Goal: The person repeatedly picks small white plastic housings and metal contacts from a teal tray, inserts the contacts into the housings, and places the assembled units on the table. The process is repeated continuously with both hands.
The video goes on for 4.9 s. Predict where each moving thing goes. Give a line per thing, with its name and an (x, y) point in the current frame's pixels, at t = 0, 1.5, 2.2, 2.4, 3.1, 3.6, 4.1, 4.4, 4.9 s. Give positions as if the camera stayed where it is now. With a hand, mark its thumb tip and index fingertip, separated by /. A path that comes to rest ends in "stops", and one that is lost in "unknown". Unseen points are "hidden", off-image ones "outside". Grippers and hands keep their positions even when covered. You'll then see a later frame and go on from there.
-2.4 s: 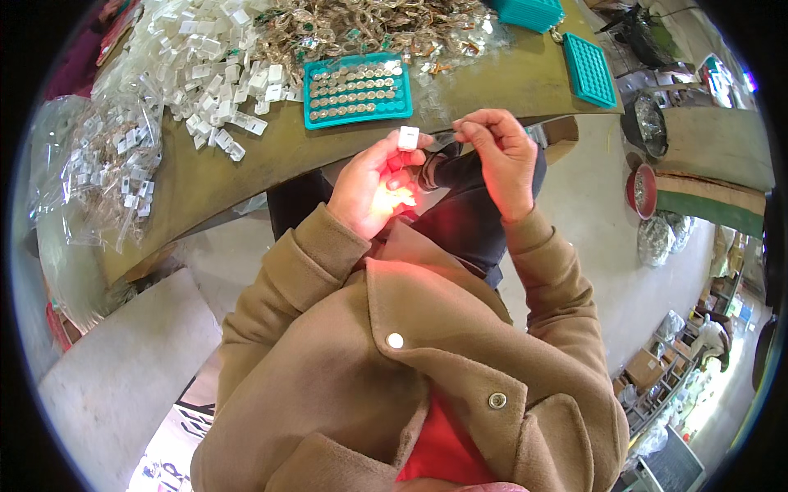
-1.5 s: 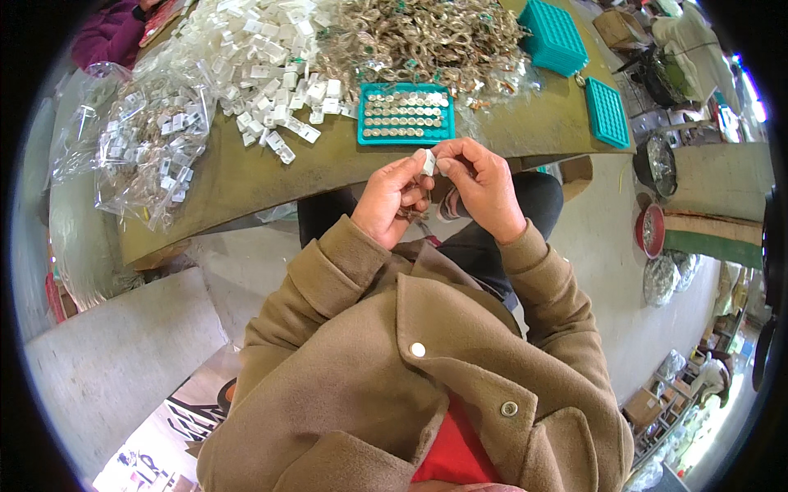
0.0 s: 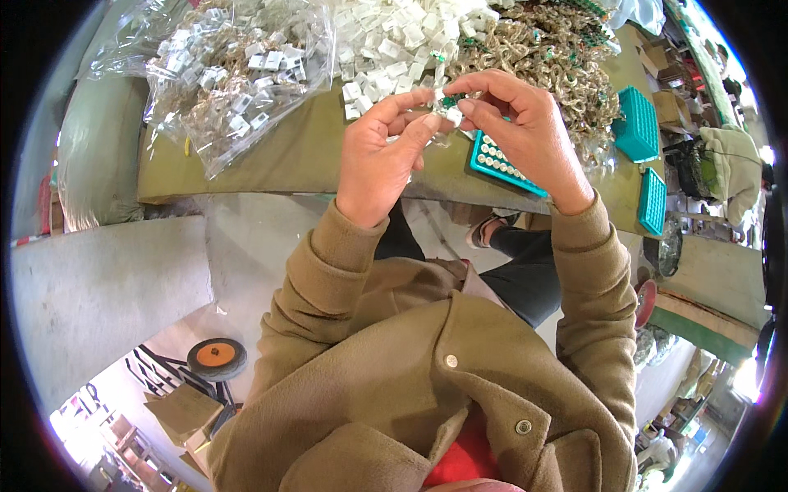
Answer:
white plastic battery housing: (446, 108) hidden hidden (425, 222) (426, 217) (427, 218) (428, 219) (427, 213) (424, 204)
white plastic battery housing: hidden (394, 132) (460, 164) (459, 165) (466, 157) (471, 156) (452, 157) stops
coiled LED wire with green circuit board: (448, 106) (454, 207) (465, 220) (472, 221) (471, 223) (473, 226) (449, 235) (435, 241) (451, 253)
left hand: (429, 117)/(431, 99) (406, 138)/(380, 138) (448, 169)/(454, 157) (452, 172)/(454, 155) (455, 170)/(454, 147) (461, 170)/(462, 144) (449, 163)/(450, 157) (445, 161)/(456, 154) (434, 162)/(449, 156)
right hand: (467, 106)/(454, 95) (453, 186)/(456, 186) (475, 171)/(475, 175) (479, 173)/(478, 173) (471, 175)/(471, 180) (475, 177)/(473, 179) (472, 187)/(474, 173) (485, 187)/(494, 181) (482, 189)/(488, 184)

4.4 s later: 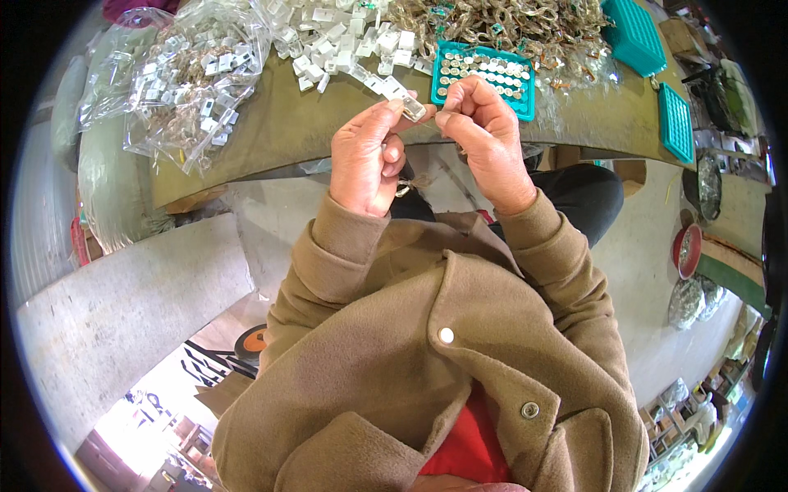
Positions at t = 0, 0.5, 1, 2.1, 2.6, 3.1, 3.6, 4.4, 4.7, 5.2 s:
white plastic battery housing: (394, 161) (392, 152) (415, 160) (428, 172) (426, 170) (424, 167) hidden hidden hidden hidden
white plastic battery housing: (405, 102) (411, 101) (424, 106) (457, 116) (460, 121) (447, 114) (456, 113) (479, 125) (477, 110) (482, 129)
coiled LED wire with green circuit board: (404, 188) (432, 200) (437, 192) (448, 193) (439, 194) (449, 178) (446, 183) hidden hidden (478, 198)
left hand: (392, 103)/(410, 94) (391, 107)/(410, 98) (425, 121)/(435, 115) (454, 132)/(464, 126) (457, 138)/(463, 128) (441, 120)/(453, 124) (453, 128)/(463, 122) (469, 145)/(469, 123) (464, 130)/(477, 128) (459, 126)/(477, 132)
right hand: (444, 119)/(450, 110) (444, 122)/(450, 116) (505, 98)/(506, 94) (495, 108)/(498, 99) (473, 136)/(473, 127) (487, 98)/(482, 90) (478, 121)/(474, 108) (479, 135)/(485, 101) (484, 115)/(475, 115) (488, 118)/(464, 115)

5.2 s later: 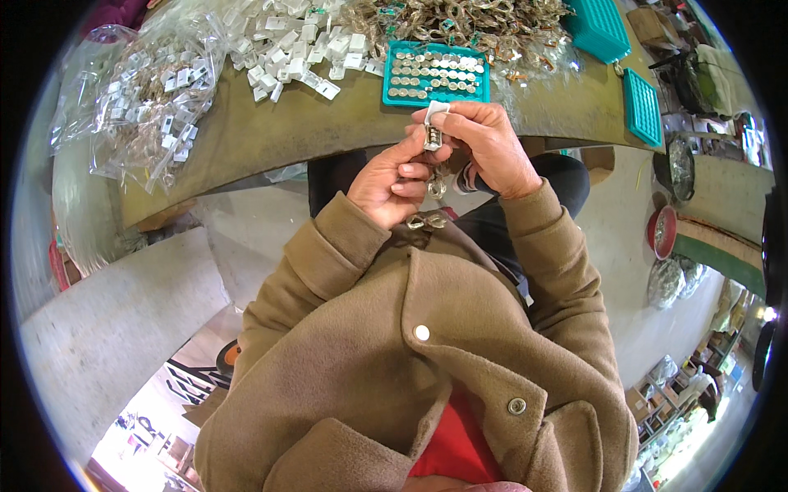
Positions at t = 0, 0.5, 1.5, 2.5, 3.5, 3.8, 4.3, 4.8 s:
white plastic battery housing: hidden hidden hidden (429, 200) (424, 187) (422, 185) stops
white plastic battery housing: (435, 127) (444, 132) (451, 164) (461, 163) (457, 147) (456, 148) (454, 143) (451, 143)
coiled LED wire with green circuit board: (435, 197) (440, 193) (456, 180) (446, 213) (439, 215) (440, 216) (445, 204) (436, 211)
left hand: (411, 126)/(431, 130) (424, 131)/(444, 143) (449, 161)/(457, 168) (456, 153)/(467, 167) (446, 132)/(462, 147) (440, 136)/(458, 153) (440, 132)/(454, 153) (442, 137)/(449, 151)
right hand: (440, 115)/(417, 114) (450, 110)/(429, 108) (482, 173)/(488, 149) (529, 137)/(532, 133) (480, 146)/(482, 146) (474, 146)/(474, 146) (474, 142)/(474, 142) (469, 146)/(466, 144)

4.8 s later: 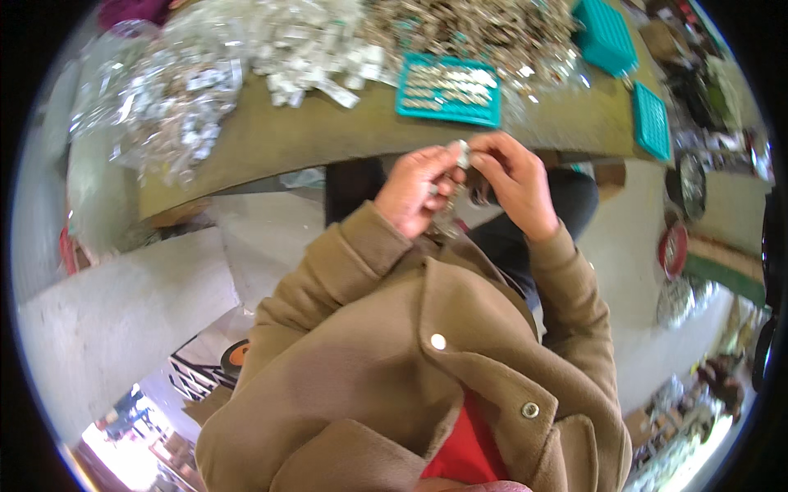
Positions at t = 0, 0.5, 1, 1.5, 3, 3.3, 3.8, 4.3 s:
white plastic battery housing: (462, 154) (460, 151) (165, 70) hidden hidden hidden hidden hidden
coiled LED wire with green circuit board: hidden hidden hidden hidden (388, 134) (414, 109) (426, 139) (418, 153)
left hand: (453, 147)/(460, 161) (457, 143)/(459, 158) (164, 46)/(179, 42) (352, 91)/(363, 88) (389, 104)/(390, 101) (404, 111)/(403, 104) (322, 99)/(324, 93) (298, 93)/(301, 95)
right hand: (479, 157)/(476, 155) (477, 154)/(474, 147) (537, 124)/(530, 114) (459, 52)/(454, 43) (394, 95)/(402, 94) (415, 97)/(419, 92) (433, 100)/(438, 96) (409, 112)/(412, 110)

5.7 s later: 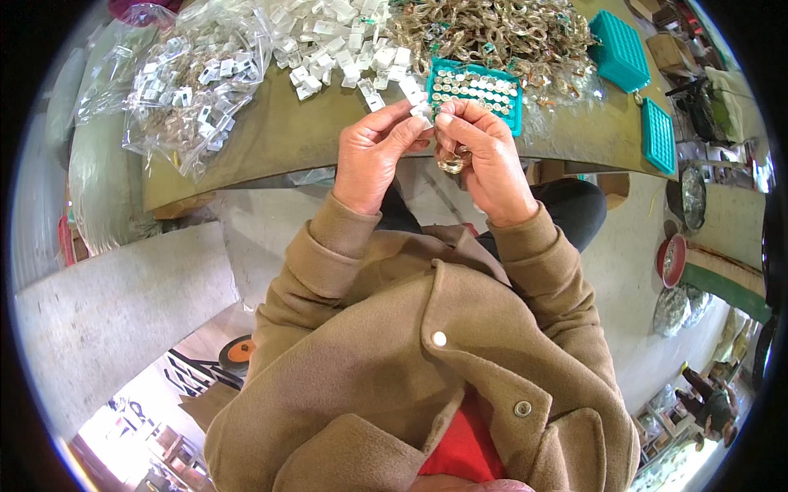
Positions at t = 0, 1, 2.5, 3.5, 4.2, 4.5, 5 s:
coiled LED wire with green circuit board: (453, 159) (448, 147) (470, 185) (467, 166) (470, 172) (472, 175) (474, 180)
white plastic battery housing: (417, 103) (411, 109) (445, 142) (442, 124) (451, 120) (451, 121) (459, 127)
left hand: (416, 121)/(418, 101) (410, 116)/(416, 110) (446, 151)/(454, 149) (435, 138)/(445, 132) (446, 139)/(453, 130) (447, 138)/(452, 128) (455, 136)/(464, 141)
right hand: (444, 115)/(444, 120) (434, 134)/(431, 116) (496, 109)/(497, 104) (483, 109)/(482, 102) (459, 135)/(463, 128) (463, 143)/(459, 134) (507, 115)/(508, 108)

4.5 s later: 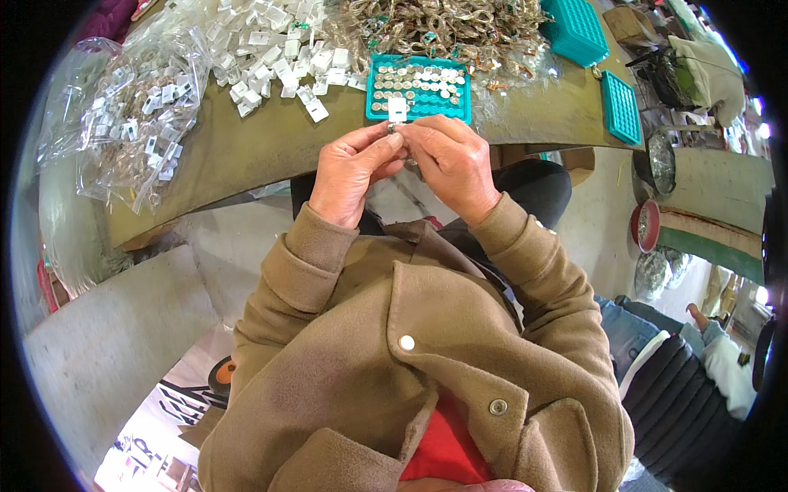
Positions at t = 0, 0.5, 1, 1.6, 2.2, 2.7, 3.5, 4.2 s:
coiled LED wire with green circuit board: (424, 172) (427, 177) (433, 171) hidden hidden (425, 186) (438, 205) (438, 202)
white plastic battery housing: (396, 118) (406, 123) (415, 121) (417, 125) (423, 137) (423, 146) (452, 164) (459, 160)
left hand: (393, 137)/(398, 125) (402, 133)/(412, 138) (409, 138)/(420, 133) (411, 147)/(411, 123) (403, 144)/(421, 140) (403, 137)/(419, 149) (444, 161)/(459, 167) (445, 151)/(463, 163)
right hand: (410, 140)/(404, 131) (456, 104)/(456, 97) (433, 127)/(432, 118) (427, 136)/(430, 120) (423, 129)/(409, 138) (428, 165)/(414, 128) (513, 153)/(522, 135) (479, 164)/(479, 160)

